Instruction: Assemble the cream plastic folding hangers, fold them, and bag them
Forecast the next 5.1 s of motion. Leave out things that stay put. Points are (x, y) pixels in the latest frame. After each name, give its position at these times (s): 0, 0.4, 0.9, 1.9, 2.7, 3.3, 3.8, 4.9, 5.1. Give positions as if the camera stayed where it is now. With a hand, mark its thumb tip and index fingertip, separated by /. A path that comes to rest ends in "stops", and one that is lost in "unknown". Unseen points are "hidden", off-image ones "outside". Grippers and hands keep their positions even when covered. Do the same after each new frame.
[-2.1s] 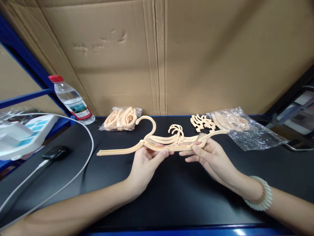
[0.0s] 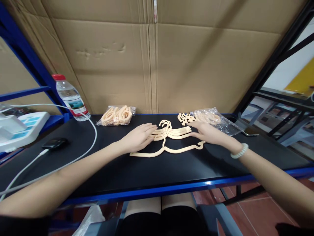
cream plastic folding hanger: (163, 147) (163, 147) (163, 147) (160, 136) stops
cream plastic folding hanger: hidden hidden hidden (160, 126) (160, 126) (159, 125) (159, 125) (148, 117) (147, 116)
stack of cream plastic hangers: (167, 132) (161, 131) (159, 122) (159, 119) stops
cream hooked hanger end piece: (201, 144) (201, 144) (201, 144) (194, 136) (193, 132) stops
left hand: (153, 139)/(158, 131) (148, 137)/(153, 129) (149, 126)/(151, 120) (146, 139)/(148, 140) (143, 127)/(146, 125) (138, 125)/(143, 125) (142, 125)/(143, 128) (155, 123)/(155, 120) (153, 122)/(153, 121)
right hand: (190, 134)/(187, 126) (170, 134)/(172, 133) (168, 123)/(169, 123) (200, 134)/(199, 137) (197, 119)/(194, 121) (179, 127)/(179, 128) (179, 127)/(179, 128) (179, 123)/(180, 126) (192, 116)/(192, 119)

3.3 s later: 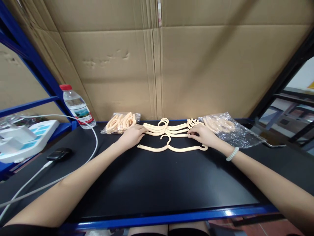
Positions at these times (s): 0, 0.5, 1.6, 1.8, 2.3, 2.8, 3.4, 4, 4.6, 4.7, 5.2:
cream plastic folding hanger: (166, 133) (165, 134) (154, 127) (152, 127) (152, 126) (153, 126) (153, 126) (153, 126) (150, 127) (150, 128) (150, 130)
cream hooked hanger end piece: hidden hidden hidden hidden (203, 130) (206, 133) (206, 133) (205, 122) (190, 124) (191, 126) (192, 128)
left hand: (143, 133)/(148, 133) (147, 133)/(148, 137) (161, 134)/(161, 130) (159, 132)/(159, 130) (160, 132)/(160, 131) (160, 132)/(160, 131) (160, 132)/(160, 130) (160, 133)/(160, 131) (161, 135)/(160, 132) stops
right hand: (188, 135)/(188, 136) (187, 135)/(188, 136) (189, 133)/(189, 136) (202, 123)/(203, 127) (202, 130)/(209, 136) (206, 132)/(210, 135) (205, 132)/(212, 135) (212, 123)/(214, 127) (188, 135)/(188, 134) (188, 137)/(188, 133) (190, 135)/(190, 138)

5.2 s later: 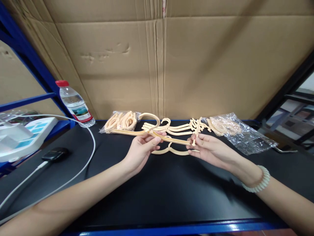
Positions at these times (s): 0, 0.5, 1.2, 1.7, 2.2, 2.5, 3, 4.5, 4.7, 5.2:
cream plastic folding hanger: (151, 132) (152, 135) (154, 137) (154, 136) (153, 133) (152, 133) (151, 131) (169, 136) (170, 150) (169, 154)
cream hooked hanger end piece: (197, 131) (195, 134) (195, 134) (200, 130) (201, 132) (202, 131) (203, 133) (219, 134) (218, 143) (215, 152)
left hand: (163, 139)/(163, 134) (166, 141)/(165, 138) (168, 146)/(167, 141) (167, 143)/(166, 141) (167, 142)/(163, 143) (167, 141)/(162, 145) (165, 139)/(161, 140) (148, 146)/(143, 142) (148, 156)/(147, 152) (146, 157)/(145, 159)
right hand: (194, 139)/(194, 141) (191, 141)/(195, 145) (189, 141)/(193, 145) (189, 143)/(195, 145) (189, 143)/(194, 144) (189, 144)/(195, 145) (188, 144)/(194, 145) (228, 135)/(228, 132) (227, 143)/(229, 141) (224, 151)/(224, 150)

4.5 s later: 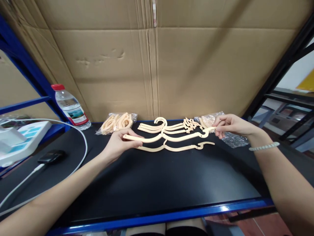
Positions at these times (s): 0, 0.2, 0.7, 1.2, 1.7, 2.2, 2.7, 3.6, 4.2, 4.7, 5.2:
cream plastic folding hanger: (162, 134) (164, 148) (164, 151) (163, 151) (163, 151) (165, 152) stops
cream hooked hanger end piece: (208, 130) (208, 139) (205, 148) (203, 147) (200, 150) (196, 147) (198, 143) stops
left hand: (143, 144)/(139, 141) (144, 153)/(143, 150) (142, 155)/(141, 157) (141, 155)/(142, 156) (147, 159)/(153, 148) (151, 157)/(155, 155) (147, 150)/(151, 145) (138, 139)/(141, 138) (137, 140)/(141, 140) stops
right hand: (215, 131)/(215, 129) (214, 139)/(217, 137) (213, 146)/(213, 146) (212, 144)/(210, 145) (195, 146)/(194, 141) (187, 154)/(185, 152) (196, 126)/(194, 126) (205, 119)/(204, 119) (205, 121)/(204, 120) (206, 122)/(207, 121) (207, 120)/(212, 121)

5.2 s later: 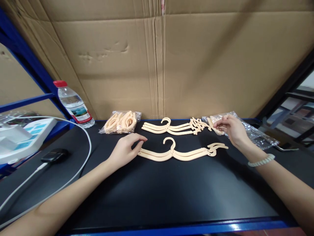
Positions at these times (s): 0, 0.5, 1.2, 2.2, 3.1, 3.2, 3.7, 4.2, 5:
cream plastic folding hanger: (168, 130) (168, 130) (168, 130) (168, 130) (167, 132) (167, 132) (165, 133) (172, 121) (160, 137)
left hand: (143, 141)/(147, 141) (143, 141)/(147, 142) (143, 142)/(147, 142) (145, 142)/(149, 139) (150, 138)/(154, 133) (150, 138)/(154, 132) (146, 137)/(151, 135) (147, 130)/(145, 125) (164, 143)/(162, 140)
right hand: (218, 121)/(225, 122) (221, 121)/(227, 121) (220, 120)/(224, 123) (205, 128)/(200, 128) (190, 136)/(188, 134) (190, 136)/(187, 135) (190, 135)/(189, 136) (201, 136)/(206, 134) (191, 158)/(196, 153)

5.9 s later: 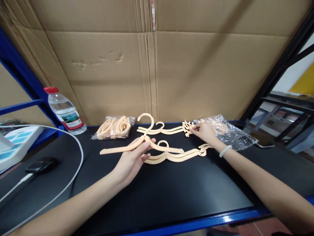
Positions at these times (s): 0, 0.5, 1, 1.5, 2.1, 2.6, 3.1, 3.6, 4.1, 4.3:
cream hooked hanger end piece: (193, 128) (196, 127) (204, 125) (208, 134) (192, 130) (185, 127) (188, 137) (186, 139) (188, 138) (190, 138)
left hand: (150, 141)/(150, 139) (149, 141)/(148, 141) (148, 141)/(147, 140) (150, 141)/(149, 139) (149, 142)/(148, 138) (148, 142)/(149, 138) (149, 145)/(149, 140) (151, 148)/(150, 144) stops
right hand: (192, 129)/(193, 132) (197, 129)/(197, 132) (204, 121)/(206, 123) (201, 119)/(203, 123) (193, 132)/(187, 125) (184, 138)/(182, 140) (182, 142)/(184, 145) (180, 147)/(184, 149) (180, 148)/(185, 147) (181, 148)/(185, 146)

